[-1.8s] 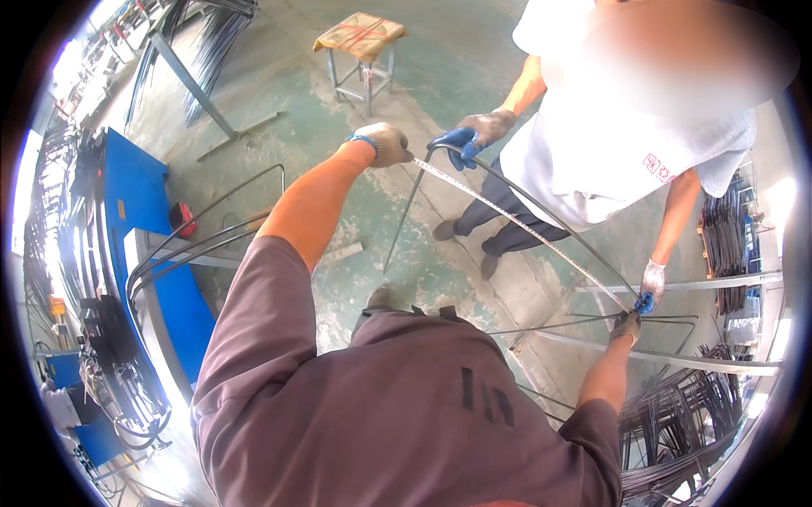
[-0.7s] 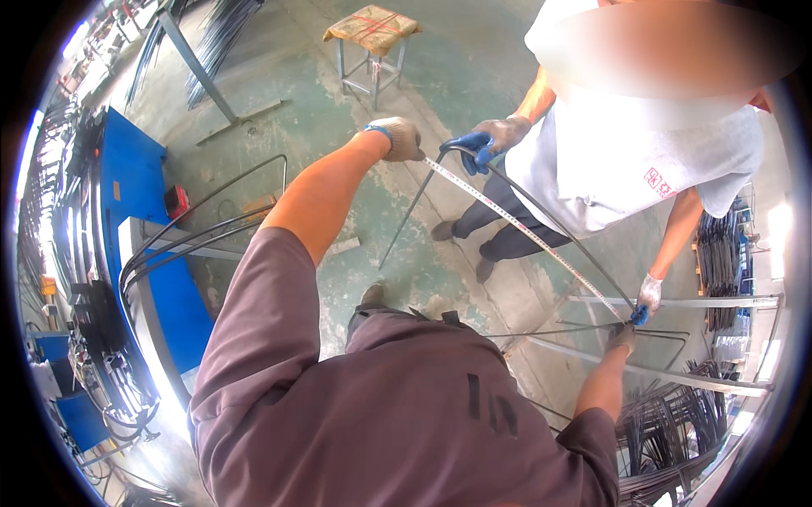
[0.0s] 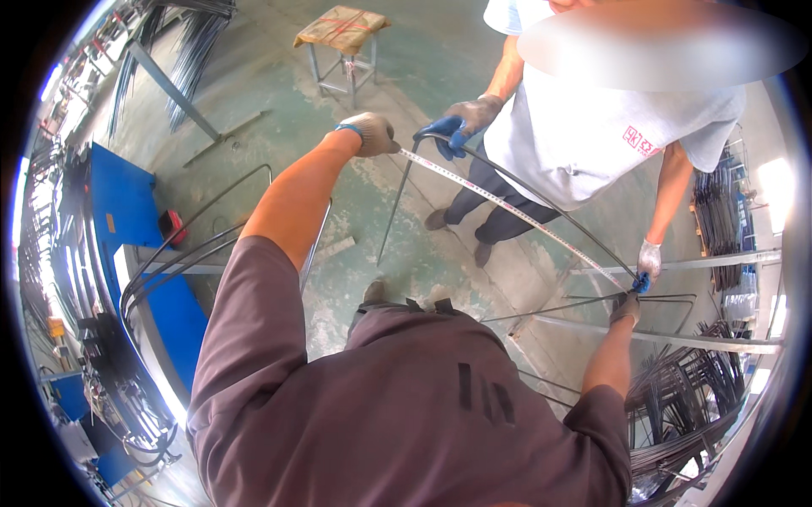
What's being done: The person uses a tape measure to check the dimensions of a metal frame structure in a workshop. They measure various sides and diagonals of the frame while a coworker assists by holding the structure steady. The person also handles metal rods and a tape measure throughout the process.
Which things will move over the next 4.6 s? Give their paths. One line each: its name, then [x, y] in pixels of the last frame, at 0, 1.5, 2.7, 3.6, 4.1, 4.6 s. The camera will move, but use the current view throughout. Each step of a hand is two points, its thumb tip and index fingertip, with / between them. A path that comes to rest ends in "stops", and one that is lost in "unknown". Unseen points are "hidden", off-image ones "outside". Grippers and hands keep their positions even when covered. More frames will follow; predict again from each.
tape measure with white blade: [514, 212] [485, 266] [317, 225] [314, 213] [389, 190] [445, 215]
U-shaped bent metal rod: [193, 218] [193, 218] [169, 243] [171, 114] [325, 20] [429, 62]
left hand: [397, 148]/[383, 144] [382, 227]/[374, 222] [292, 340]/[300, 346] [297, 342]/[306, 346] [312, 309]/[317, 314] [333, 294]/[333, 300]
right hand: [635, 290]/[631, 289] [629, 315]/[622, 315] [265, 208]/[262, 198] [162, 111]/[170, 106] [217, 41]/[221, 38] [311, 26]/[323, 25]

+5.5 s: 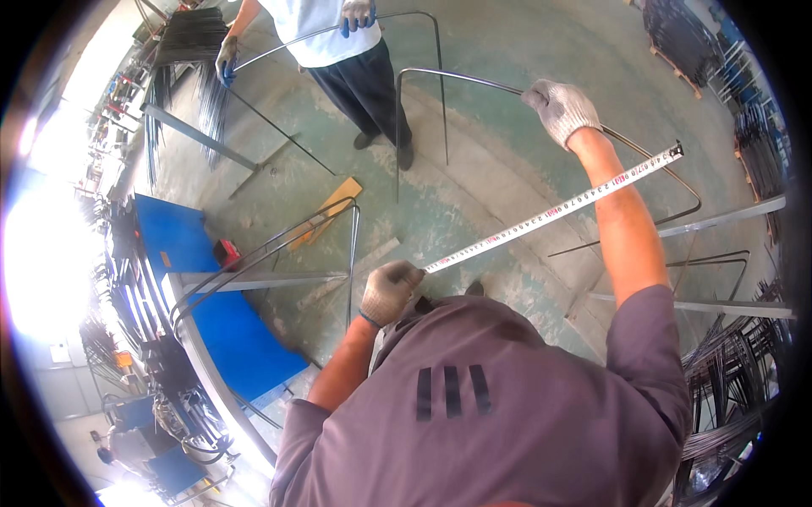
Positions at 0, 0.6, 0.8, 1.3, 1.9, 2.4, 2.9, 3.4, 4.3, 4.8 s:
tape measure with white blade: [546, 217] [544, 214] [544, 211] [581, 214] [600, 159] [574, 108] [541, 112] [461, 130] [289, 236] [350, 194]
U-shaped bent metal rod: [539, 99] [574, 109] [587, 111] [625, 148] [641, 100] [638, 44] hidden hidden hidden hidden
U-shaped bent metal rod: [260, 248] [260, 248] [260, 248] [260, 248] [260, 248] [260, 248] [260, 248] [260, 248] [233, 208] [304, 112]
left hand: [420, 275]/[417, 278] [420, 270]/[417, 274] [415, 262]/[414, 267] [457, 244]/[454, 250] [498, 183]/[491, 192] [489, 148]/[486, 158] [486, 183]/[486, 194] [437, 242]/[437, 252] [359, 339]/[372, 338] [334, 321]/[345, 325]
right hand: [529, 94]/[532, 95] [586, 115]/[592, 120] [594, 117]/[600, 123] [621, 138]/[625, 155] [639, 94]/[642, 104] [634, 38]/[639, 40] [568, 73]/[572, 79] [455, 163]/[453, 160] [216, 221]/[222, 223] [278, 123]/[285, 125]

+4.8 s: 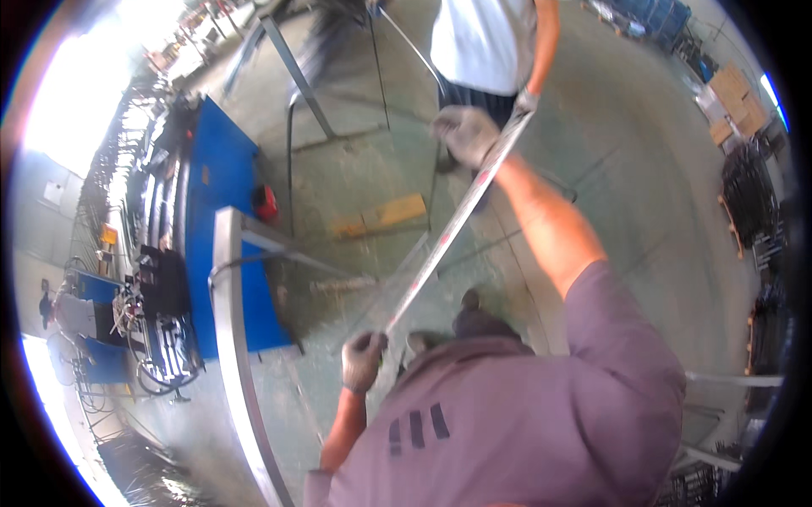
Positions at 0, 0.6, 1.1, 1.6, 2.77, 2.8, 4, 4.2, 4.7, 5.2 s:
tape measure with white blade: [454, 228] [518, 218] [592, 217] [605, 243] [633, 207] [633, 207] [572, 167] [571, 166] [572, 168] [570, 173]
U-shaped bent metal rod: [444, 124] [602, 176] [617, 188] [609, 205] [596, 162] [594, 160] [595, 187] [600, 188] [601, 194] [597, 201]
left hand: [381, 336]/[386, 343] [435, 313]/[436, 324] [502, 239]/[489, 250] [528, 227]/[514, 231] [584, 181]/[574, 182] [586, 181]/[576, 181] [486, 112]/[474, 115] stops
right hand: [435, 127]/[436, 131] [600, 174]/[596, 174] [625, 189]/[630, 187] [691, 249]/[694, 243] [683, 227]/[679, 220] [685, 229]/[680, 221] [704, 245]/[701, 239] [705, 247]/[703, 242] [705, 249]/[704, 243] [694, 243]/[693, 240]

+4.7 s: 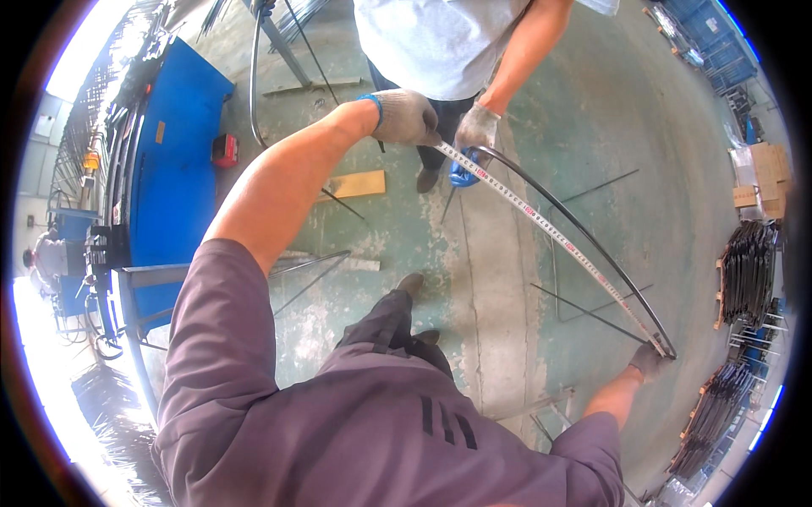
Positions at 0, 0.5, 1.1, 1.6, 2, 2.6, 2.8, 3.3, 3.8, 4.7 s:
tape measure with white blade: [548, 228] [544, 232] [543, 242] [518, 284] [498, 308] [476, 356] [472, 338] [413, 271] [388, 265] [321, 370]
U-shaped bent metal rod: [586, 236] [580, 243] [578, 233] [591, 237] [619, 325] [525, 378] [359, 346] [159, 233] [157, 213] [177, 291]
left hand: [436, 143]/[424, 138] [429, 142]/[422, 138] [420, 167]/[406, 161] [371, 243]/[360, 234] [360, 288]/[351, 278] [368, 384]/[361, 378] [359, 378]/[353, 372] [310, 347]/[309, 349] [311, 376]/[314, 382] [316, 371]/[321, 375]
right hand: [670, 358]/[673, 352] [662, 344]/[663, 339] [666, 343]/[665, 334] [673, 332]/[670, 323] [620, 297]/[626, 288] [544, 239]/[554, 230] [446, 208]/[465, 197] [223, 188]/[244, 175] [176, 204]/[196, 195] [184, 295]/[191, 286]

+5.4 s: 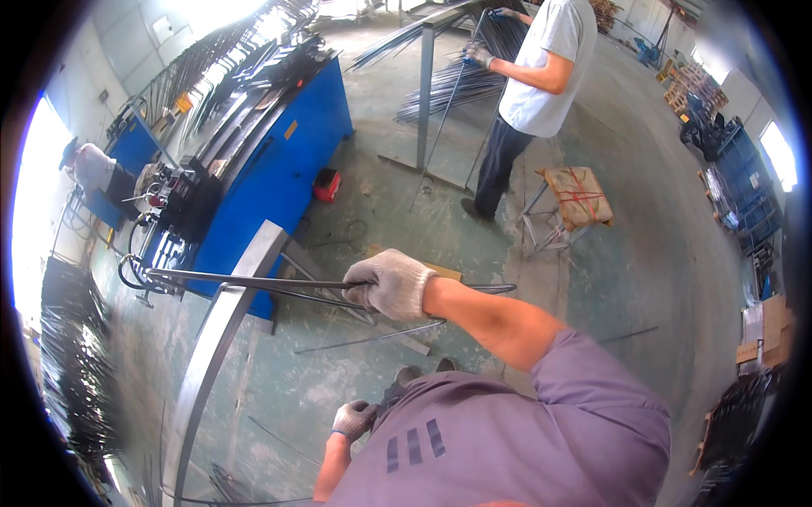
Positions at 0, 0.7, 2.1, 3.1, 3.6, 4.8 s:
tape measure with white blade: [373, 411] hidden [424, 352] [490, 212] [487, 171] [474, 124]
U-shaped bent metal rod: [349, 285] [335, 301] [385, 310] [349, 288] hidden hidden
left hand: [376, 406]/[371, 412] [372, 414]/[368, 421] [426, 330]/[431, 340] [491, 217]/[489, 226] [471, 196]/[469, 207] [452, 126]/[444, 132]
right hand: [352, 295]/[350, 291] [364, 310]/[361, 312] [440, 311]/[434, 304] [498, 197]/[499, 201] [504, 142]/[504, 148] [501, 120]/[501, 124]

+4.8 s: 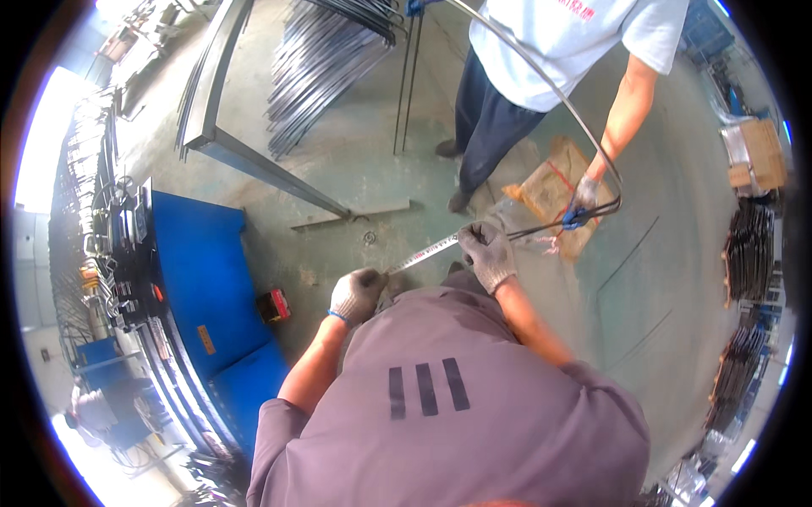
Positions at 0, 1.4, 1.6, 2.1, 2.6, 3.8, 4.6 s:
tape measure with white blade: [419, 257] [414, 264] [412, 265] [407, 266] [423, 259] [495, 256] [545, 229]
U-shaped bent metal rod: [535, 70] [535, 70] [535, 70] [532, 92] [518, 57] [603, 198] [565, 172]
left hand: [388, 277]/[380, 286] [369, 279]/[367, 274] [368, 281]/[366, 275] [373, 279]/[369, 277] [387, 274]/[380, 277] [456, 241]/[444, 236] [517, 208]/[505, 198]
right hand: [462, 233]/[463, 238] [459, 249]/[463, 249] [505, 230]/[513, 224] [573, 192]/[573, 206] [590, 189]/[583, 203] [613, 296]/[593, 267] [590, 281]/[585, 273]

